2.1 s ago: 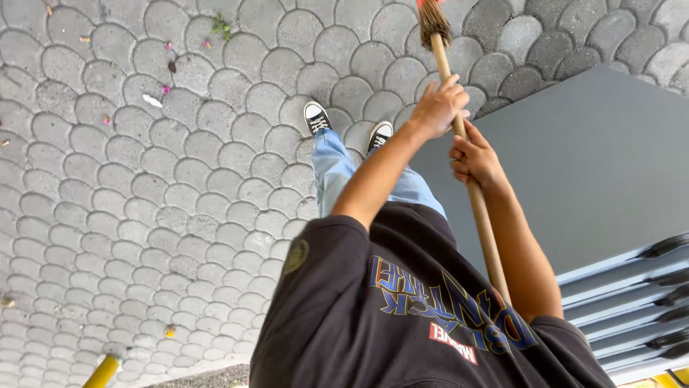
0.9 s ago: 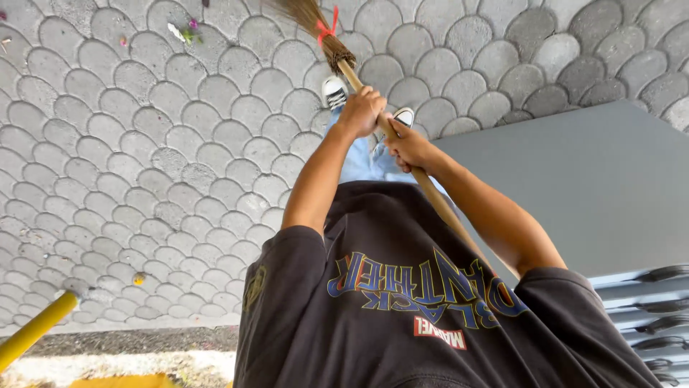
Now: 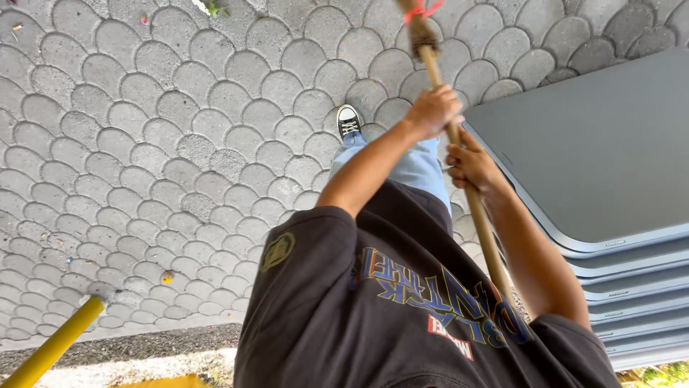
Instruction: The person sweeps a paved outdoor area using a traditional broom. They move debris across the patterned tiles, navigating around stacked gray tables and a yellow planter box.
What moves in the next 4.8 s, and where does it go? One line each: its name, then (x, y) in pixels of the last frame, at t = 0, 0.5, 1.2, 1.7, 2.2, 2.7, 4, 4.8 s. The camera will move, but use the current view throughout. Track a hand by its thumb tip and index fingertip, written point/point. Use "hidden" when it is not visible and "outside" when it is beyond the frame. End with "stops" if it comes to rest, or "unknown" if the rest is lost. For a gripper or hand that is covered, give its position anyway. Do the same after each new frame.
stick broom with wooden handle and red tie: (445, 108) (328, 127) (331, 103) (485, 25) (373, 39) outside outside outside
left hand: (458, 117)/(450, 111) (351, 137)/(342, 135) (347, 106)/(340, 103) (483, 33)/(478, 30) (387, 54)/(377, 50) (567, 6)/outside outside outside
right hand: (450, 145)/(458, 124) (349, 163)/(347, 141) (350, 126)/(341, 115) (486, 56)/(485, 34) (398, 74)/(393, 49) (563, 15)/outside outside outside

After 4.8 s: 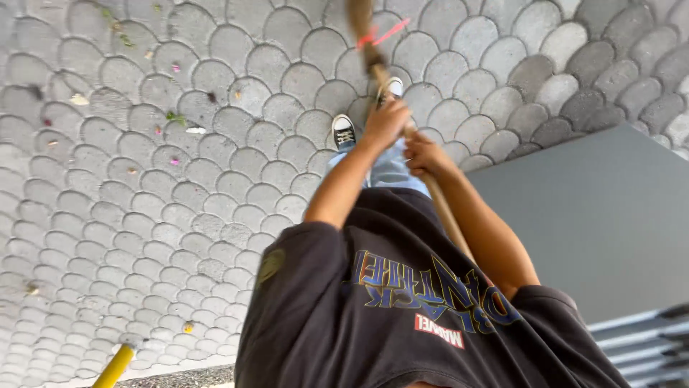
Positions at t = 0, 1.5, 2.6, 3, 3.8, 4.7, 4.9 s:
stick broom with wooden handle and red tie: (401, 113) (524, 41) (389, 11) outside outside outside outside
left hand: (411, 119)/(408, 121) (522, 54)/(522, 46) (400, 14)/(403, 16) outside outside outside outside
right hand: (409, 156)/(404, 137) (523, 67)/(528, 54) (400, 39)/(390, 43) outside outside outside outside

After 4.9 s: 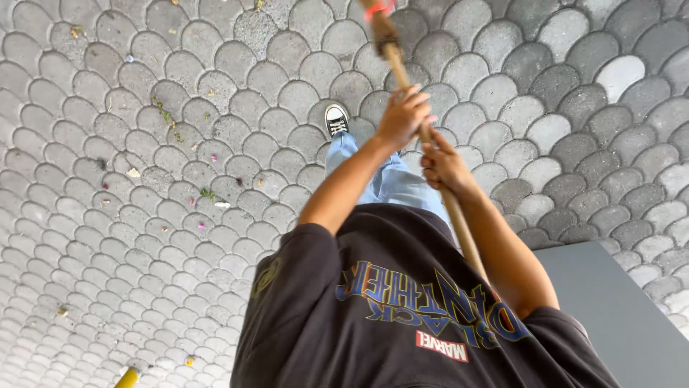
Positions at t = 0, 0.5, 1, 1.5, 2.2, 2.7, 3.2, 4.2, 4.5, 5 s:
stick broom with wooden handle and red tie: (417, 116) (329, 135) (388, 92) (306, 96) (305, 92) (451, 68) (342, 66) (457, 46) (513, 72) (451, 12)
left hand: (436, 117)/(428, 112) (347, 136)/(341, 132) (397, 96)/(397, 92) (326, 103)/(323, 99) (321, 98)/(316, 96) (453, 59)/(455, 55) (358, 85)/(356, 74) (473, 58)/(467, 55) (505, 84)/(515, 75) (466, 12)/(457, 12)
right hand: (429, 143)/(433, 125) (342, 152)/(344, 136) (385, 115)/(396, 99) (319, 121)/(326, 106) (319, 121)/(327, 104) (441, 77)/(445, 60) (359, 89)/(364, 74) (464, 82)/(472, 67) (507, 93)/(519, 79) (452, 44)/(461, 23)

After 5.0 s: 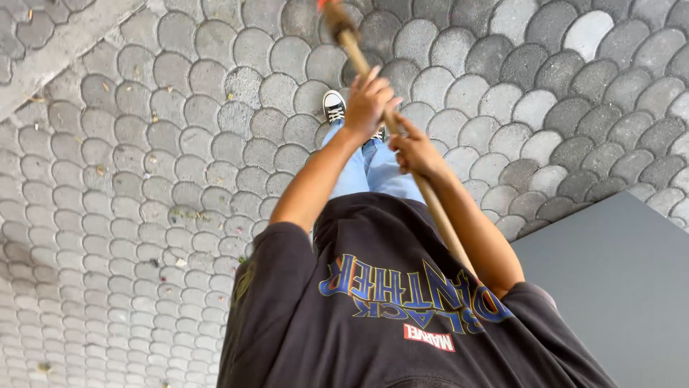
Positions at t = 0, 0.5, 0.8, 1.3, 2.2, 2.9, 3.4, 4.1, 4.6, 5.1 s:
stick broom with wooden handle and red tie: (385, 108) (377, 106) (326, 102) (332, 120) (294, 196) (273, 226) (268, 199) (291, 138) (258, 132) (238, 164)
left hand: (399, 100)/(391, 101) (394, 121)/(388, 110) (345, 102)/(335, 102) (354, 124)/(346, 122) (315, 190)/(308, 189) (292, 220)/(286, 218) (288, 192)/(282, 186) (311, 135)/(306, 129) (272, 119)/(270, 121) (259, 154)/(254, 155)
right hand: (394, 140)/(396, 114) (390, 163)/(392, 131) (351, 148)/(351, 123) (358, 157)/(355, 133) (318, 229)/(317, 205) (294, 262)/(296, 237) (286, 225)/(283, 207) (299, 165)/(300, 149) (281, 166)/(280, 140) (254, 186)/(249, 167)

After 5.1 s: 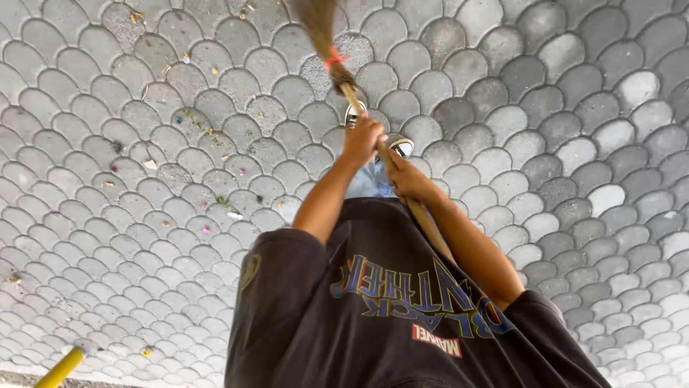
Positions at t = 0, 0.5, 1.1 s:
stick broom with wooden handle and red tie: (372, 131) (455, 94) (335, 74)
left hand: (388, 133)/(381, 131) (466, 100)/(460, 98) (351, 71)/(345, 74)
right hand: (392, 166)/(392, 144) (454, 140)/(465, 120) (354, 110)/(357, 89)

